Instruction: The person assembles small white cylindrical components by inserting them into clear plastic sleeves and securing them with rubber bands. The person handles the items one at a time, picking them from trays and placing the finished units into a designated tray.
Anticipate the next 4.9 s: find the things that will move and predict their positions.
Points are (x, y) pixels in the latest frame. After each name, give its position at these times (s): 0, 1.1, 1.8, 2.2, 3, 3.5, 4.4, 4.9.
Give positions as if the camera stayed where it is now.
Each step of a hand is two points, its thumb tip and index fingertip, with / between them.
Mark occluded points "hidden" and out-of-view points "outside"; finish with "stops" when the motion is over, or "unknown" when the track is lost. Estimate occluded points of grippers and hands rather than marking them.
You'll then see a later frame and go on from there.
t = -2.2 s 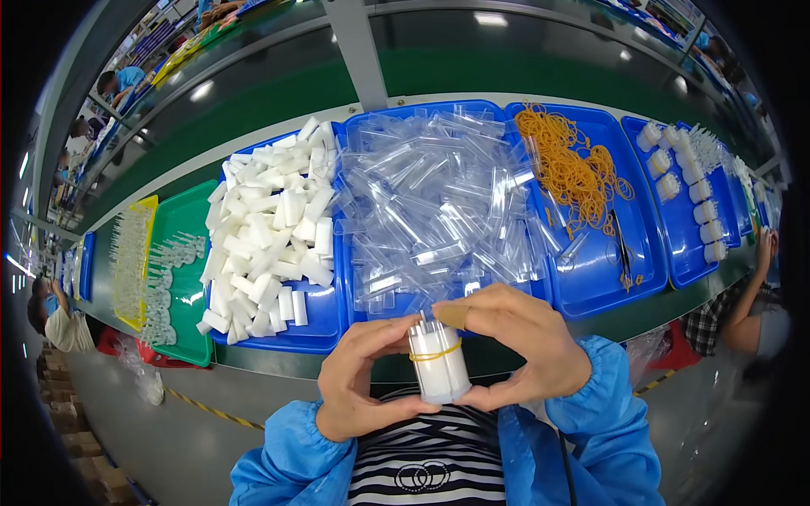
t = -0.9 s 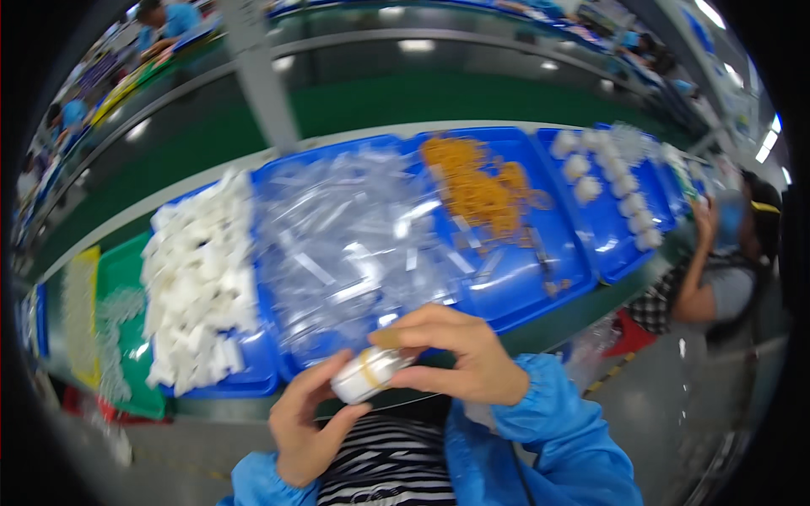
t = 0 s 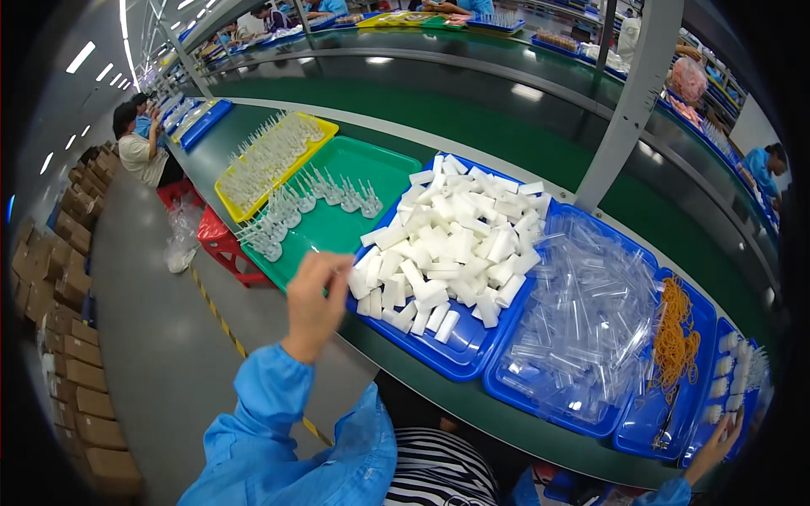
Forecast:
pronged plastic holder: hidden (368, 235) (494, 396) (487, 380) (447, 359) (473, 384) (456, 380) (424, 342)
white cylindrical piece: hidden hidden (550, 351) (509, 377) (458, 360) (485, 390) (451, 357) (433, 340)
white cylindrical piece: hidden hidden hidden hidden (495, 306) (509, 343) (466, 385) (426, 334)
left hand: (345, 269)/(348, 260) (361, 246)/(358, 226) (470, 425)/(486, 415) (472, 404)/(485, 393) (435, 388)/(444, 376) (444, 414)/(467, 406) (445, 403)/(437, 381) (421, 373)/(419, 358)
right hand: (728, 419)/(740, 409) (451, 348)/(448, 321) (557, 336)/(553, 325) (517, 369)/(527, 352) (495, 310)/(502, 283) (519, 334)/(521, 320) (452, 397)/(463, 370) (473, 316)/(470, 302)

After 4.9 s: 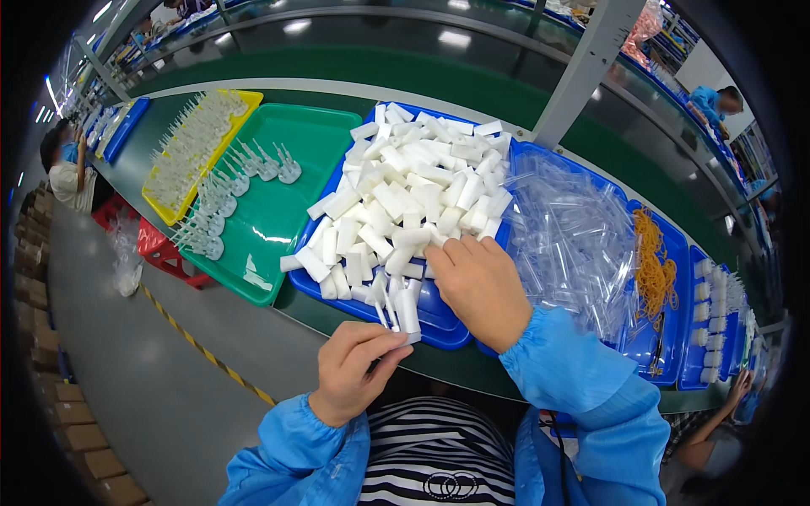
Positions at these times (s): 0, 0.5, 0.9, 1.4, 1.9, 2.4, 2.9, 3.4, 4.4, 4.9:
pronged plastic holder: (400, 316) (431, 335) (435, 342) (427, 330) (423, 327) (447, 345) (463, 353) (440, 352) (432, 347) (470, 369)
white cylindrical piece: (410, 312) (445, 331) hidden hidden hidden hidden hidden hidden hidden hidden
white cylindrical piece: (400, 307) (429, 327) hidden hidden hidden hidden hidden hidden hidden hidden
white cylindrical piece: hidden (455, 264) (455, 322) (434, 324) (432, 322) hidden hidden hidden hidden hidden
white cylindrical piece: hidden hidden hidden hidden (440, 256) (471, 293) (485, 341) (459, 344) (447, 349) hidden
white cylindrical piece: hidden hidden hidden hidden hidden hidden hidden hidden (448, 307) (506, 337)
left hand: (404, 350)/(400, 337) (415, 374)/(437, 358) (418, 371)/(439, 361) (413, 355)/(410, 347) (417, 356)/(424, 348) (426, 384)/(449, 367) (444, 376)/(449, 355) (420, 369)/(414, 355) (412, 390)/(439, 373) (443, 404)/(468, 402)
right hand: (446, 276)/(440, 262) (458, 265)/(459, 244) (462, 318)/(460, 294) (450, 286)/(452, 250) (440, 264)/(436, 238) (473, 292)/(469, 264) (474, 350)/(476, 314) (450, 356)/(442, 332) (454, 304)/(454, 280) (514, 347)/(511, 314)

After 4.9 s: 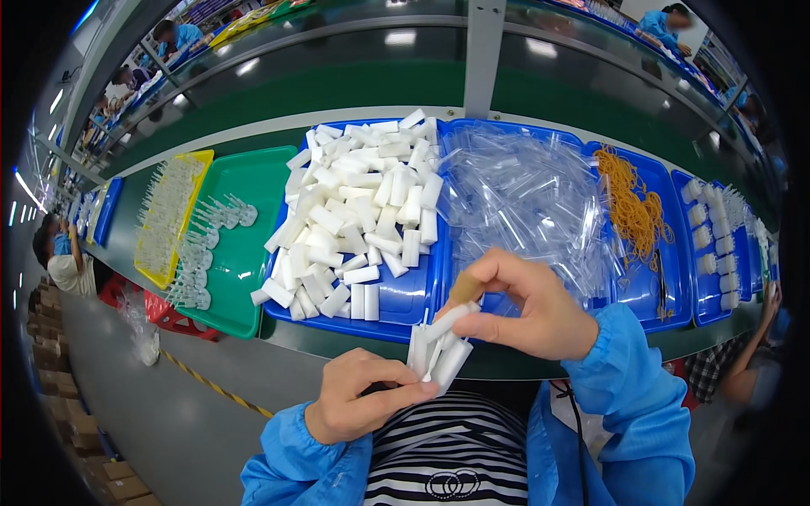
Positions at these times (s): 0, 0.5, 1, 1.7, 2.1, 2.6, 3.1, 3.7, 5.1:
pronged plastic holder: (437, 359) (473, 356) (530, 371) (560, 357) (548, 338) (521, 348) (511, 353) (513, 352) (543, 356)
white cylindrical piece: (452, 321) (495, 354) hidden hidden hidden hidden hidden hidden hidden
clear plastic sleeve: hidden hidden hidden hidden (626, 301) (566, 336) (547, 334) (548, 346) (554, 365)
left hand: (421, 397)/(437, 392) (448, 392)/(463, 384) (498, 385)/(494, 343) (545, 363)/(543, 332) (538, 364)/(546, 335) (512, 365)/(521, 345) (511, 368)/(514, 345) (514, 365)/(522, 339) (516, 384)/(514, 353)
right hand: (461, 330)/(453, 297) (499, 364)/(488, 338) (542, 396)/(543, 370) (609, 277)/(616, 256) (625, 307)/(627, 283) (562, 348)/(565, 325) (544, 344)/(552, 318) (536, 351)/(549, 332) (551, 381)/(571, 339)

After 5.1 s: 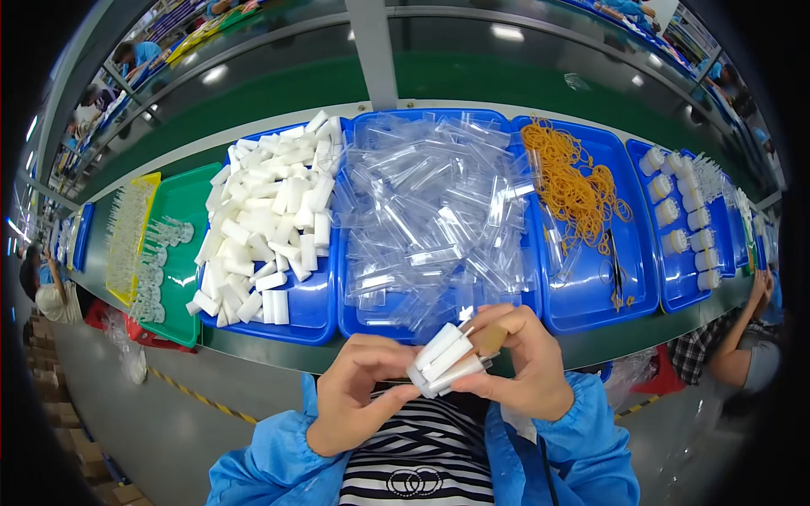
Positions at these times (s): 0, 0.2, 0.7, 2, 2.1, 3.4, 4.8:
pronged plastic holder: (444, 362) (441, 368) (449, 368) (426, 349) (426, 348) (419, 329) (448, 358)
clear plastic sleeve: (570, 262) (570, 262) hidden (464, 351) (466, 356) (433, 331) (463, 365)
left hand: (416, 391)/(407, 358) (426, 400)/(429, 358) (418, 378)/(435, 353) (425, 371)/(424, 346) (426, 370)/(425, 347) (432, 380)/(420, 319) (428, 387)/(437, 350)
right hand: (456, 389)/(477, 343) (452, 402)/(467, 367) (584, 280)/(574, 260) (455, 357)/(475, 337) (453, 363)/(471, 346) (424, 363)/(452, 289) (555, 266)/(561, 233)

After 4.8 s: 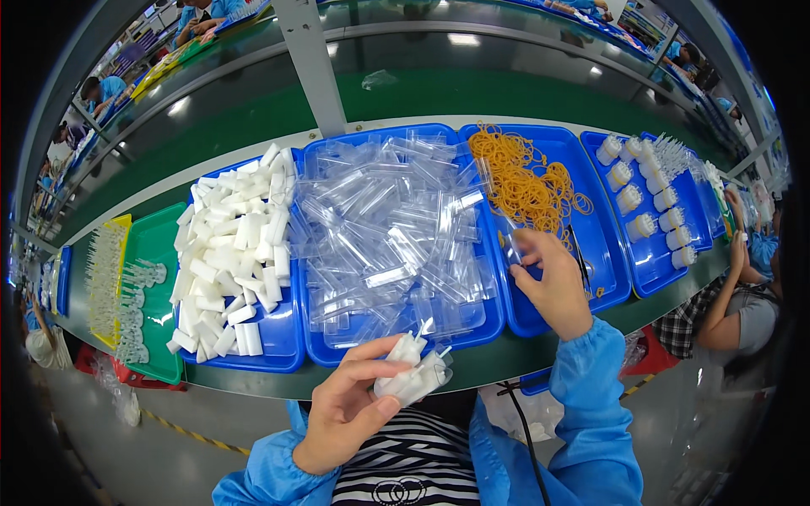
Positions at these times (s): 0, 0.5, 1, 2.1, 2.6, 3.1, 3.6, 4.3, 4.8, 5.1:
pronged plastic holder: (411, 373) (419, 372) (404, 363) (390, 362) (395, 354) (401, 363) (411, 367) (407, 370) (414, 367) (399, 359)
clear plastic sleeve: (510, 247) (528, 252) (474, 344) (419, 362) (410, 358) (412, 368) (426, 376) hidden hidden hidden
clear plastic sleeve: hidden hidden hidden hidden hidden hidden hidden hidden (507, 229) (544, 236)
left hand: (396, 403)/(400, 367) (410, 405)/(416, 370) (398, 393)/(400, 363) (397, 390)/(392, 360) (405, 401)/(398, 348) (398, 398)/(377, 347) (410, 402)/(382, 379) (410, 404)/(394, 375) (409, 400)/(404, 367) (397, 393)/(390, 361)
right hand: (517, 269)/(519, 236) (524, 262)/(528, 240) (483, 341)/(503, 302) (418, 375)/(428, 345) (396, 382)/(411, 310) (406, 395)/(411, 350) (421, 391)/(430, 352) (418, 392)/(434, 380) (511, 236)/(507, 210) (533, 238)/(540, 205)

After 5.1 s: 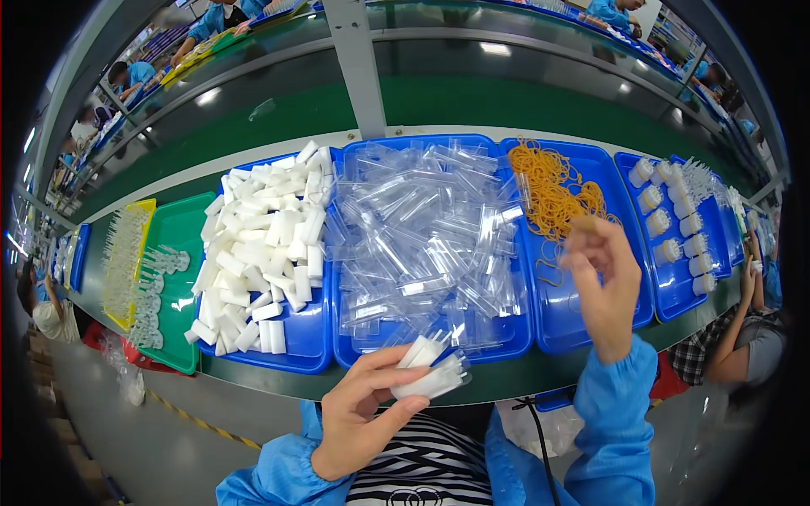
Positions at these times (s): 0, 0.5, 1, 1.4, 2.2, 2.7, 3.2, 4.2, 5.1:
pronged plastic holder: (429, 369) (423, 366) (420, 377) (421, 364) (435, 393) (436, 394) (418, 378) (404, 363) (410, 366)
clear plastic sleeve: (580, 256) (468, 362) (462, 389) (448, 367) (448, 397) hidden hidden hidden hidden
left hand: (424, 403)/(421, 370) (419, 400)/(417, 368) (422, 398)/(423, 376) (424, 396)/(422, 358) (405, 391)/(417, 349) (426, 413)/(409, 353) (418, 409)/(408, 370) (405, 394)/(403, 360) (415, 388)/(415, 358)
right hand: (569, 258)/(578, 224) (464, 371)/(489, 331) (444, 405)/(464, 395) (445, 382)/(463, 345) (436, 421)/(448, 359) (440, 423)/(443, 372) (441, 399)/(448, 355) (430, 355)/(443, 314) (429, 373)/(445, 344)

